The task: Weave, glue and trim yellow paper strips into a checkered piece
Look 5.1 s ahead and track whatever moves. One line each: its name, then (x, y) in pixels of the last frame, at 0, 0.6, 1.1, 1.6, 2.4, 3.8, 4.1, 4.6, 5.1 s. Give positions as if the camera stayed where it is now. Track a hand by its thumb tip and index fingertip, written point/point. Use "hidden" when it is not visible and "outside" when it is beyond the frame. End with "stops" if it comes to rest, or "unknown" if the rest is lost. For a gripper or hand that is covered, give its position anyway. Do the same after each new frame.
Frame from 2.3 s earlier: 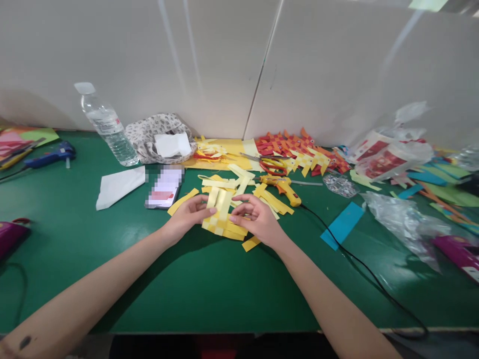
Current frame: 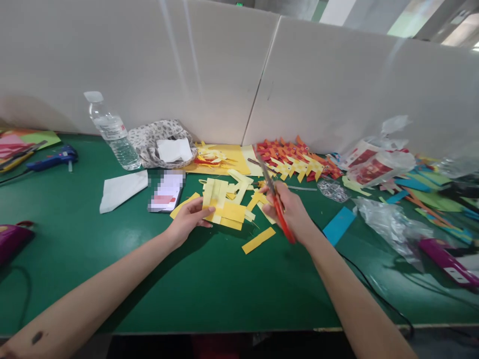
woven yellow paper piece: (222, 206) (221, 210) (222, 217) (222, 221) (223, 221) (223, 225) stops
red and yellow handled scissors: (274, 193) (248, 213) (245, 216) (244, 218) (245, 218) (240, 221) stops
left hand: (215, 207)/(217, 201) (214, 205)/(215, 198) (218, 210)/(215, 207) (217, 210)/(215, 208) (218, 210)/(211, 208) (220, 216)/(218, 212) stops
right hand: (254, 201)/(262, 195) (245, 222)/(256, 213) (243, 227)/(252, 214) (241, 227)/(253, 216) (241, 228)/(252, 213) (234, 234)/(247, 225) stops

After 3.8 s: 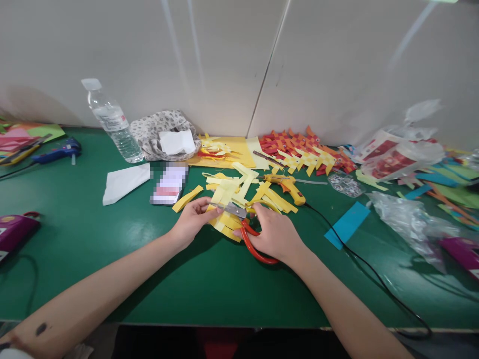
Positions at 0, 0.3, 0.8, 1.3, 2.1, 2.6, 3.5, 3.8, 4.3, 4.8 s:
left hand: (223, 209)/(221, 206) (223, 209)/(223, 206) (222, 210)/(222, 206) (223, 210)/(222, 206) (224, 210)/(222, 206) (218, 203)/(218, 209) (217, 200)/(220, 206) (216, 198)/(220, 201) (223, 207)/(222, 208) (222, 208)/(224, 207)
right hand: (238, 228)/(252, 219) (239, 229)/(253, 221) (238, 230)/(252, 221) (239, 229)/(251, 220) (241, 229)/(253, 222) (240, 227)/(254, 221) (243, 224)/(256, 219) (246, 223)/(258, 217) (240, 229)/(253, 222) (240, 229)/(251, 221)

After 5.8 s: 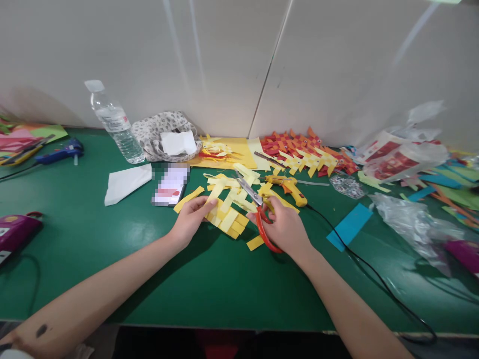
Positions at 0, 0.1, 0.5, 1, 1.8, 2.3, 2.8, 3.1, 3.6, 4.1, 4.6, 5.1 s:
woven yellow paper piece: (227, 213) (226, 207) (227, 199) (224, 201) (208, 183) (212, 191) (219, 196) stops
red and yellow handled scissors: (260, 203) (266, 199) (263, 203) (251, 210) (258, 207) (251, 211) stops
short pale yellow paper offcut: (228, 220) (230, 224) (239, 256) stops
left hand: (216, 199)/(219, 203) (214, 197)/(219, 200) (213, 197)/(208, 194) (216, 199)/(210, 198) (211, 195)/(208, 191) (216, 198)/(215, 195) (222, 205)/(220, 202) stops
right hand: (251, 213)/(264, 213) (254, 209)/(268, 208) (249, 213)/(266, 207) (240, 221)/(257, 211) (244, 217)/(261, 212) (242, 221)/(257, 216) (241, 224)/(254, 215) (239, 226)/(254, 217) (239, 227)/(257, 222) (240, 226)/(257, 222) stops

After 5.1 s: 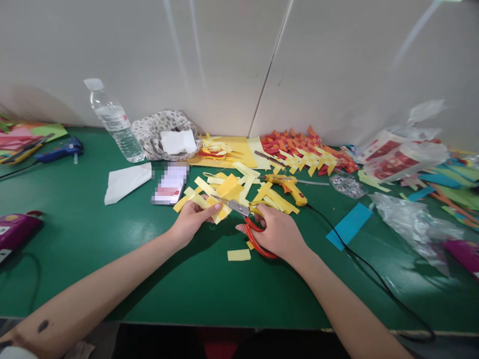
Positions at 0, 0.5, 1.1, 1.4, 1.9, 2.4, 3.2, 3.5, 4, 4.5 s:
red and yellow handled scissors: (249, 213) (248, 214) (248, 213) (248, 213) (248, 213) (248, 212) (254, 207) (254, 205) (269, 197) (268, 197)
left hand: (222, 205)/(221, 204) (222, 204)/(219, 204) (222, 205)/(220, 203) (222, 205)/(220, 203) (222, 205)/(220, 203) (222, 204)/(219, 203) (219, 200)/(217, 201) (219, 201)/(217, 202) (217, 198)/(217, 200) (218, 201)/(212, 196)
right hand: (239, 225)/(260, 223) (238, 225)/(257, 223) (238, 224)/(257, 223) (239, 224)/(257, 223) (238, 224)/(257, 224) (240, 222)/(256, 220) (243, 216)/(263, 218) (243, 215)/(261, 218) (255, 205)/(270, 206) (255, 204)/(270, 198)

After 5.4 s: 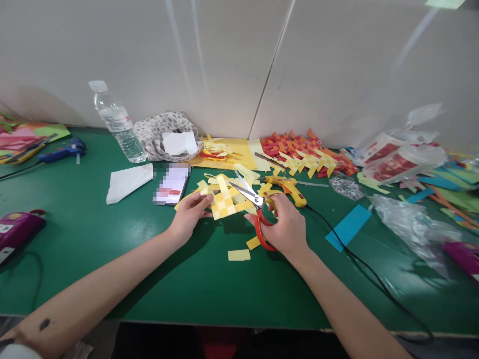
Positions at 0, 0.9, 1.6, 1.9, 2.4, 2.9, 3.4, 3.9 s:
woven yellow paper piece: (224, 199) (233, 191) (227, 202) (225, 201) (221, 200) (224, 219) (224, 224) (224, 224)
red and yellow handled scissors: (260, 203) (247, 211) (249, 212) (251, 211) (251, 211) (247, 215) stops
left hand: (215, 196)/(213, 201) (218, 200)/(215, 199) (218, 201)/(214, 197) (215, 199)/(206, 191) (210, 194)/(198, 194) (220, 206)/(208, 200) (222, 211)/(209, 203) (222, 211)/(210, 203)
right hand: (248, 213)/(264, 205) (238, 222)/(253, 211) (243, 221)/(256, 208) (244, 220)/(257, 207) (243, 221)/(257, 208) (241, 225)/(254, 215) (240, 230)/(255, 223) (239, 230)/(253, 222)

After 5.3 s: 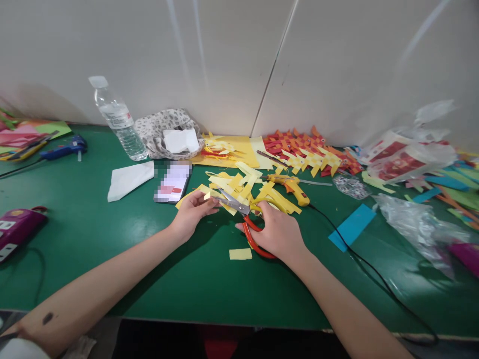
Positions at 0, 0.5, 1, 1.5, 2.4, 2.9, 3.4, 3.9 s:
woven yellow paper piece: (229, 193) (230, 195) (226, 191) (227, 199) (230, 206) (230, 207) stops
right hand: (241, 222)/(256, 211) (241, 223)/(256, 213) (244, 218)/(261, 208) (242, 222)/(257, 213) (240, 226)/(257, 222) (240, 227)/(258, 223) (241, 226)/(257, 221) (242, 227)/(258, 224)

